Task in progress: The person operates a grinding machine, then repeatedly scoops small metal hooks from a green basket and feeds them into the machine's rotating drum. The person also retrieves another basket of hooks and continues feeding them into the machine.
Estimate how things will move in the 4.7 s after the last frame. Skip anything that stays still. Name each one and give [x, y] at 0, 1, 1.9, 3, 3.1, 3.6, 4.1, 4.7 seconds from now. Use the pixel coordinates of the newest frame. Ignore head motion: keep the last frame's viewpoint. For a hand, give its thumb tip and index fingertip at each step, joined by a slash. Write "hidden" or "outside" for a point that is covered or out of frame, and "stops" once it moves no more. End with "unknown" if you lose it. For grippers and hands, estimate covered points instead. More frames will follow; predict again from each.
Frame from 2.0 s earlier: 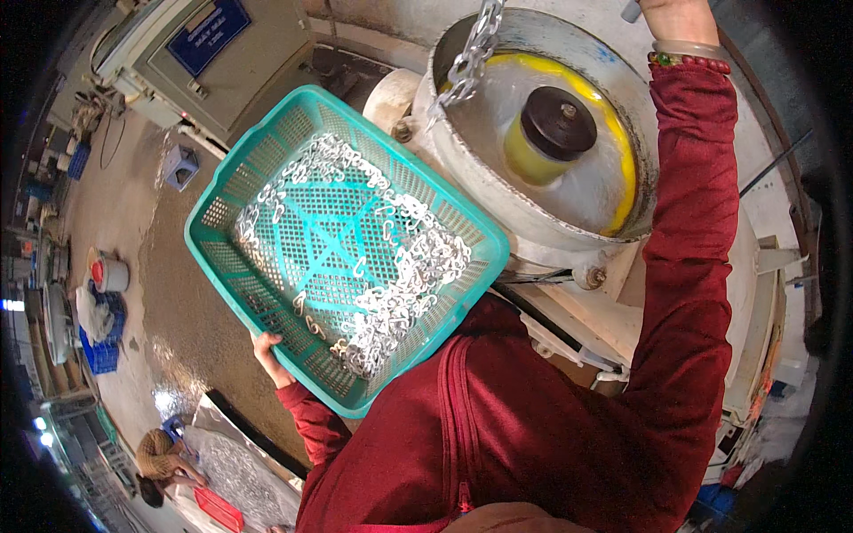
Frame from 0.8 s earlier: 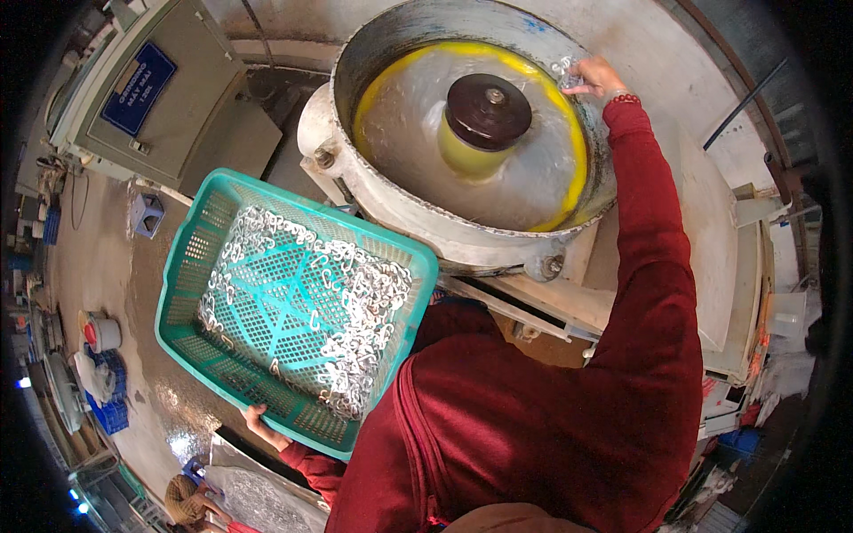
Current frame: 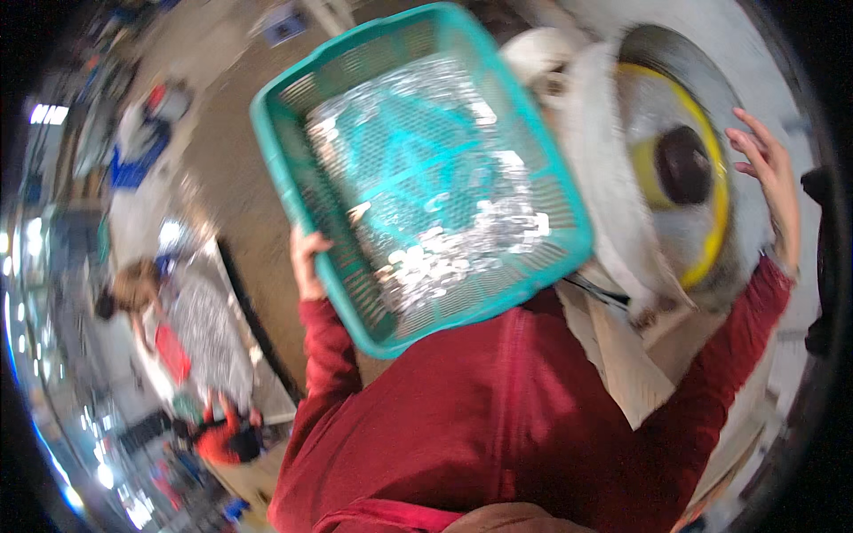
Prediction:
green plastic basket: [420, 176] [425, 169] [421, 174] [415, 160] [412, 160] [409, 176] [415, 159] [419, 152]
handful of metal hooks: hidden [446, 251] [782, 262] hidden hidden hidden hidden hidden
handful of metal hooks: hidden hidden hidden hidden hidden [415, 274] [408, 270] [478, 208]
left hand: [319, 241]/[319, 213] [322, 243]/[322, 204] [312, 233]/[323, 199] [342, 236]/[332, 183] [345, 238]/[333, 184] [333, 228]/[325, 183] [323, 223]/[322, 184] [318, 220]/[321, 184]
right hand: [736, 140]/[729, 118] [467, 267]/[452, 244] [805, 255]/[793, 229] [355, 70]/[382, 50] [340, 71]/[372, 53] [427, 297]/[396, 274] [433, 282]/[411, 265] [461, 203]/[446, 186]

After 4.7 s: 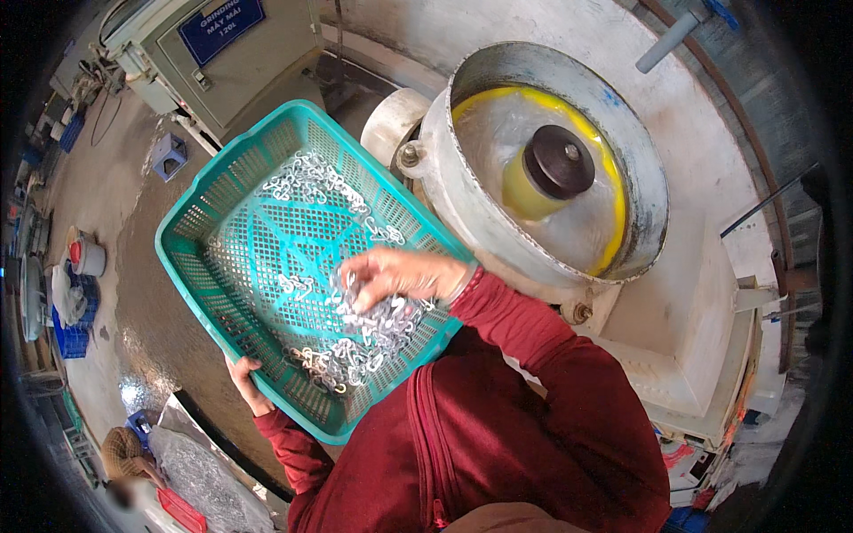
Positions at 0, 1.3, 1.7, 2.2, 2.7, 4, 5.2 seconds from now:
green plastic basket: [313, 269] [312, 272] [306, 281] [338, 234] [441, 224] [424, 197] [470, 140]
handful of metal hooks: [373, 306] [626, 148] hidden hidden hidden hidden hidden
handful of metal hooks: hidden hidden hidden [439, 237] [473, 233] [636, 183] hidden
left hand: [251, 360]/[242, 327] [243, 363]/[240, 340] [249, 376]/[236, 357] [214, 341]/[209, 302] [324, 268]/[304, 244] [277, 249]/[276, 226] [344, 127]/[351, 97]
right hand: [356, 309]/[339, 298] [616, 140]/[621, 137] [599, 138]/[586, 129] [428, 206]/[412, 160] [489, 255]/[501, 188] [638, 155]/[626, 153] [622, 220]/[581, 207]

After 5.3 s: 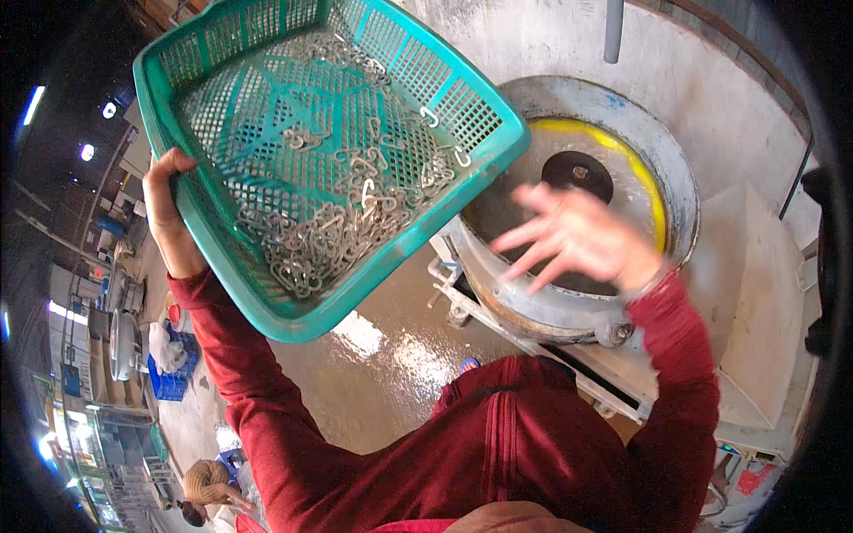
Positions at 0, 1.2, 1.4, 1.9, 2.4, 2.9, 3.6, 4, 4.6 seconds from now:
green plastic basket: [320, 151] [392, 75] [387, 83] [388, 97] [377, 109] [392, 115] [391, 120] [411, 85] [438, 89]
left hand: [200, 179]/[191, 163] outside outside outside outside outside outside outside outside
right hand: [557, 183]/[519, 193] [420, 171]/[394, 155] [421, 174]/[393, 162] [425, 169]/[397, 160] [422, 183]/[398, 167] [426, 199]/[396, 186] [428, 202]/[398, 193] [438, 176]/[411, 166] [455, 187]/[431, 176]

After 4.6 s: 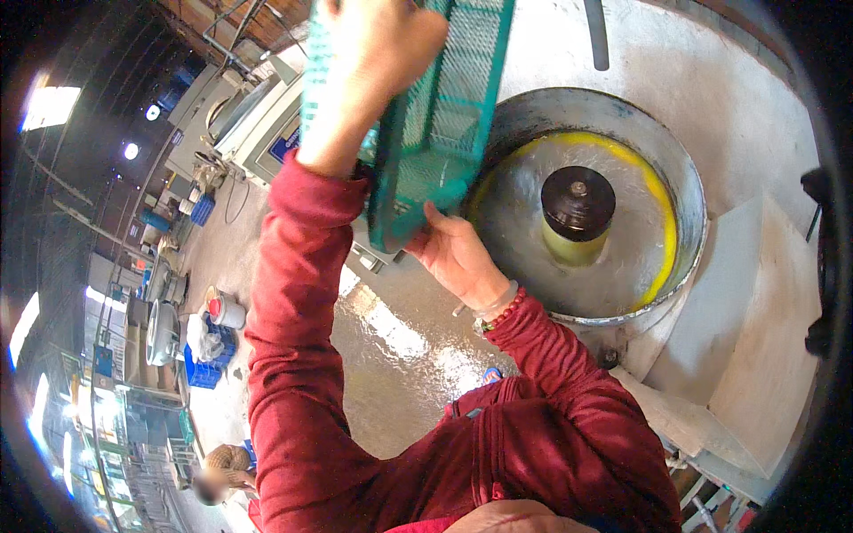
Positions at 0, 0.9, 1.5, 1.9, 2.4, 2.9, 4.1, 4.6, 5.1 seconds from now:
green plastic basket: [426, 107] [353, 301] [417, 356] [391, 374] [366, 390] stops
left hand: [401, 1]/outside [361, 393]/[339, 392] [399, 388]/[400, 409] [441, 484]/[444, 494] [558, 496]/[573, 496] outside unknown
right hand: [430, 200]/[410, 189] [424, 329]/[415, 302] [406, 307]/[404, 307] [359, 344]/[356, 341] [340, 350]/[334, 343] [392, 483]/[391, 481] outside outside outside

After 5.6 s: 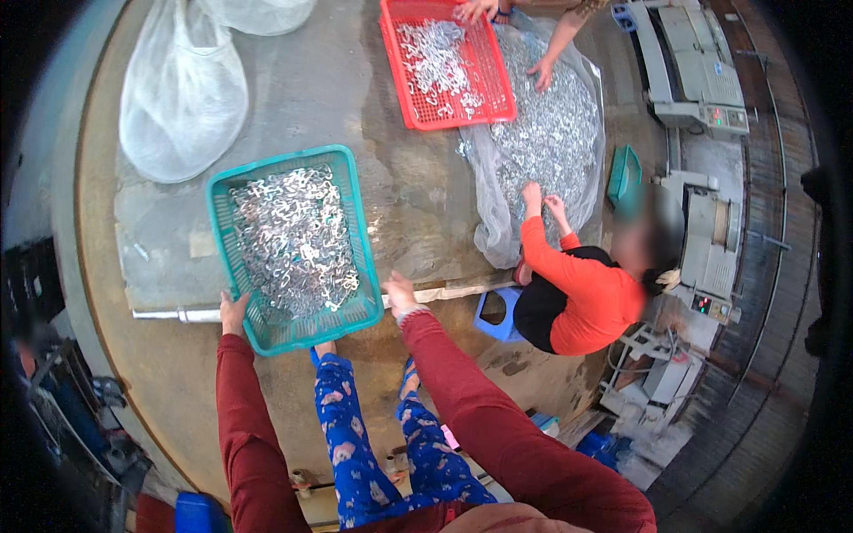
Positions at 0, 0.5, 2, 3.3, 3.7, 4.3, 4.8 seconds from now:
green plastic basket: [296, 248] [327, 277] [646, 429] [631, 433] [615, 439] [620, 430] [602, 422]
left hand: [246, 295]/[225, 292] [242, 323]/[240, 312] [654, 398]/[660, 396] [640, 436]/[646, 430] [602, 489]/[614, 476] [618, 470]/[629, 458] [620, 485]/[628, 474]
right hand: [379, 282]/[391, 270] [383, 284]/[389, 272] [621, 481]/[624, 477] [625, 486]/[632, 480] [620, 490]/[629, 482] [610, 498]/[619, 492] [606, 500]/[629, 497]

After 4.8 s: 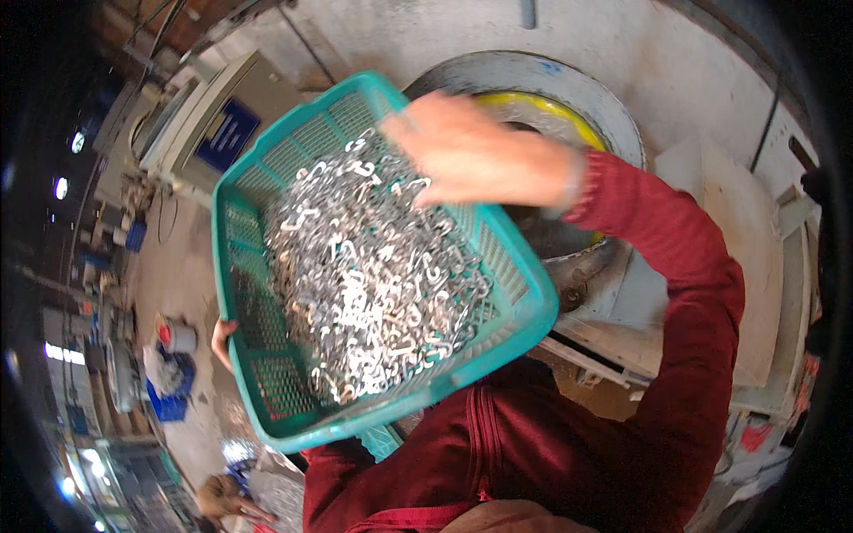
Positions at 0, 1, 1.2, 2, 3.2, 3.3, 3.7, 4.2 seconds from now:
green plastic basket: [373, 266] [375, 279] [376, 284] [369, 270] [323, 276] [315, 276] [338, 269] hidden
handful of metal hooks: hidden [388, 250] [368, 165] [607, 132] hidden hidden hidden hidden
handful of metal hooks: hidden hidden hidden hidden hidden [367, 230] [331, 190] [402, 91]
left hand: [233, 323]/[235, 305] [231, 303]/[251, 281] [227, 312]/[235, 291] [223, 297]/[226, 285] [241, 295]/[243, 286] [234, 293]/[237, 285] [238, 303]/[242, 291] unknown
right hand: [426, 217]/[399, 153] [405, 269]/[378, 256] [358, 197]/[338, 173] [596, 113]/[596, 119] [329, 227]/[347, 183] [366, 254]/[361, 202] [314, 201]/[318, 193] [373, 60]/[372, 80]

